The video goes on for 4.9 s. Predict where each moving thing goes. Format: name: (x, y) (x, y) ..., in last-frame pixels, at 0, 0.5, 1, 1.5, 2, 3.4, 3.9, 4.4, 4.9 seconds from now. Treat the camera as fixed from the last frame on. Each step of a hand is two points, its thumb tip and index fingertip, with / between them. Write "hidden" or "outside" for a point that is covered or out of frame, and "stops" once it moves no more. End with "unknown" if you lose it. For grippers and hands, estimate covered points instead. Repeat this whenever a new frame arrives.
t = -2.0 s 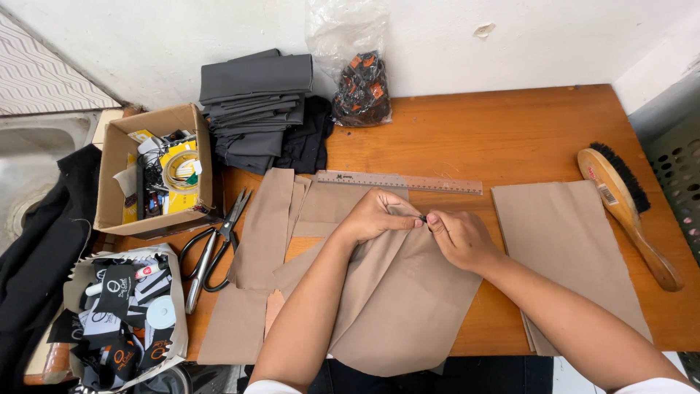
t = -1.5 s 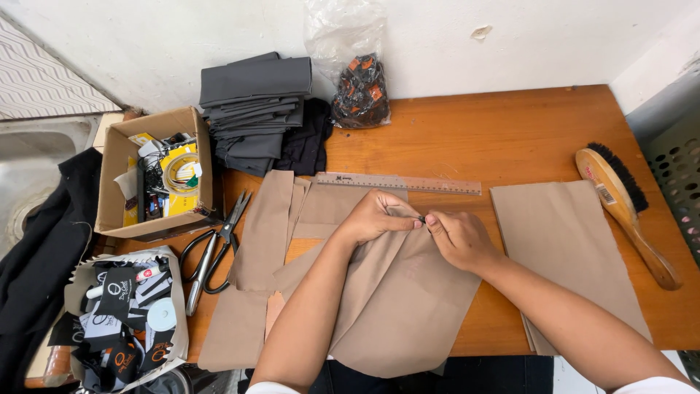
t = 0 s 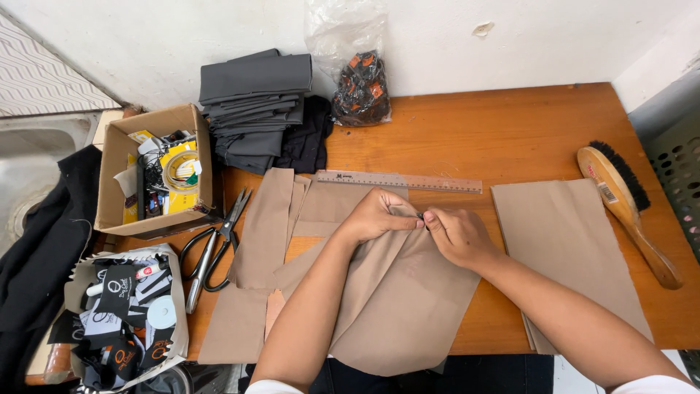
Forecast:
tan fabric panel: (404, 292) (403, 292) (402, 293) (405, 291) (406, 283) (374, 245) (388, 246) (416, 260) (412, 261)
small black thread snips: (422, 217) (422, 216) (423, 215) (453, 217) (458, 219) (484, 185) (500, 193) (487, 199) (469, 209)
left hand: (426, 227)/(425, 217) (428, 227)/(425, 218) (427, 227)/(426, 217) (417, 209)/(417, 205) (402, 196)/(405, 194) (281, 183)/(284, 182) (346, 197)/(314, 185) (400, 202)/(403, 200) (405, 206)/(401, 196)
right hand: (428, 209)/(439, 237) (431, 210)/(438, 238) (430, 209)/(442, 237) (426, 235)/(424, 219) (437, 234)/(441, 233) (457, 189)/(464, 192) (482, 210)/(501, 211) (444, 213)/(483, 208) (438, 223)/(470, 223)

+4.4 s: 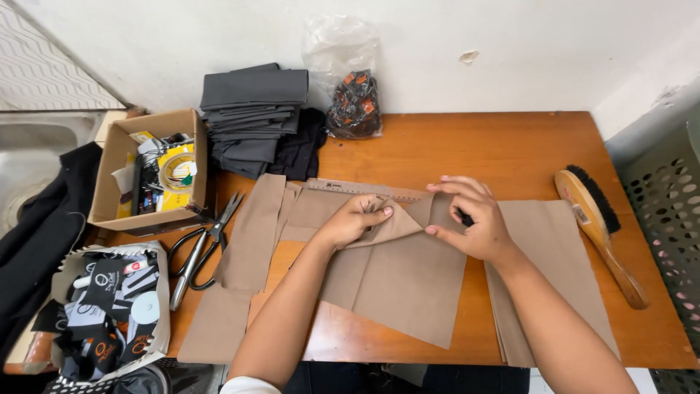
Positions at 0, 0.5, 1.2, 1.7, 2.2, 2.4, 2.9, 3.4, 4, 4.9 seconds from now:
small black thread snips: (465, 218) (449, 226) (459, 211) (454, 212) (454, 210) (456, 210) (452, 211) (448, 225) (444, 221) (421, 225)
left hand: (386, 216)/(389, 214) (390, 220)/(387, 210) (405, 234)/(391, 216) (403, 230)/(388, 213) (402, 230)/(387, 215) (405, 228)/(388, 213) (403, 230)/(386, 215) (407, 234)/(390, 219) (409, 239)/(391, 217) (414, 227)/(391, 213)
right hand: (424, 228)/(460, 226) (419, 238)/(450, 240) (426, 214)/(453, 227) (424, 227)/(454, 229) (425, 226)/(453, 226) (425, 224)/(454, 225) (424, 223)/(451, 225) (446, 199)/(446, 222) (421, 228)/(421, 225) (426, 216)/(429, 242)

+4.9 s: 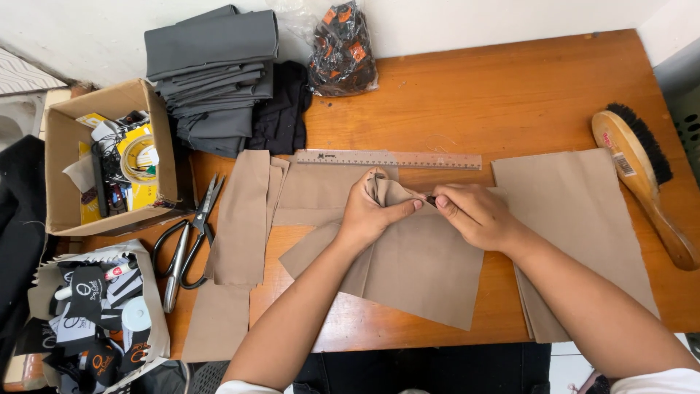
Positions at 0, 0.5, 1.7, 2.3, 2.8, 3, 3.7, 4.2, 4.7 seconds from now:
small black thread snips: (433, 200) (428, 199) (427, 199) (429, 198) (434, 191) (430, 193) (457, 187) (455, 194) (454, 193)
left hand: (426, 207)/(397, 192) (430, 205)/(398, 194) (418, 205)/(391, 196) (422, 205)/(395, 192) (423, 203)/(404, 188) (427, 210)/(417, 196) (419, 215)/(412, 202) (418, 208)/(416, 195) (412, 207)/(406, 207)
right hand: (440, 191)/(443, 219) (439, 195)/(422, 203) (436, 193)/(426, 209) (437, 190)/(438, 218) (442, 182)/(447, 215) (440, 185)/(441, 213) (432, 189)/(430, 190) (429, 207)/(428, 202) (427, 205)/(426, 198)

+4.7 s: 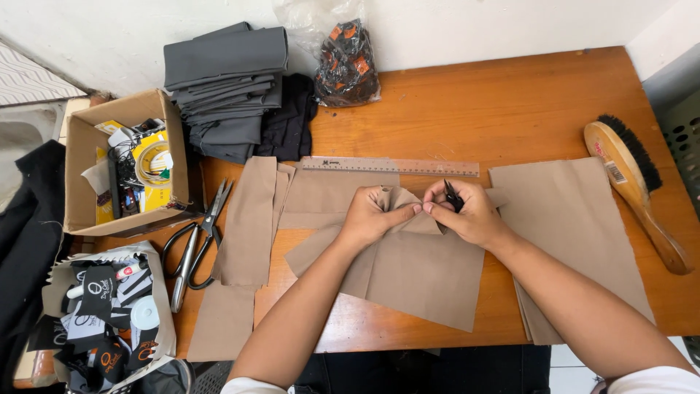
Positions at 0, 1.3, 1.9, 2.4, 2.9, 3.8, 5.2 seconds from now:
left hand: (413, 211)/(407, 211) (414, 211)/(413, 208) (415, 214)/(413, 211) (418, 217)/(415, 212) (417, 220)/(414, 212) (423, 220)/(419, 220) (423, 227)/(409, 233)
right hand: (427, 209)/(426, 202) (426, 202)/(425, 198) (429, 198)/(426, 188) (433, 195)/(431, 194) (429, 194)/(427, 190) (430, 197)/(430, 191) (415, 207)/(414, 198)

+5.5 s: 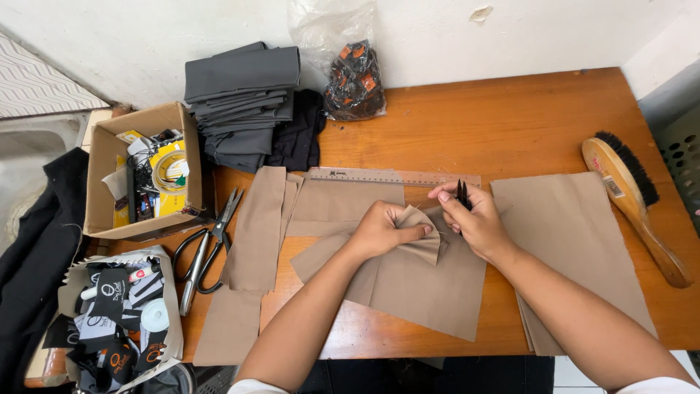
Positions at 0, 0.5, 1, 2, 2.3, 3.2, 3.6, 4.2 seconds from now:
small black thread snips: (463, 196) (457, 206) (458, 215) (438, 222) (437, 223) (450, 215) (450, 217) (431, 221)
left hand: (427, 232)/(422, 235) (410, 200)/(410, 198) (421, 214)/(410, 197) (424, 212)/(413, 202) (425, 212)/(415, 202) (410, 205)/(403, 199) (416, 215)/(409, 208) (418, 217)/(415, 215)
right hand: (441, 193)/(433, 191) (428, 217)/(425, 206) (455, 193)/(436, 201) (434, 203)/(432, 230) (433, 201)/(432, 228) (443, 190)/(440, 214) (442, 192)/(438, 216) (431, 204)/(436, 230)

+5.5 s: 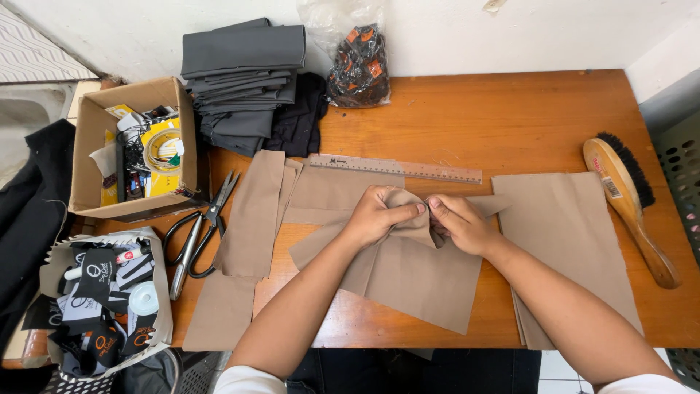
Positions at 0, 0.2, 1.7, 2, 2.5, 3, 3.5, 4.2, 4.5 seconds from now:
left hand: (418, 212)/(412, 213) (418, 212)/(412, 213) (421, 212)/(417, 216) (420, 211)/(416, 215) (422, 213)/(417, 217) (424, 215)/(417, 219) (425, 216)/(418, 219) (412, 199)/(419, 207) (419, 208)/(418, 219)

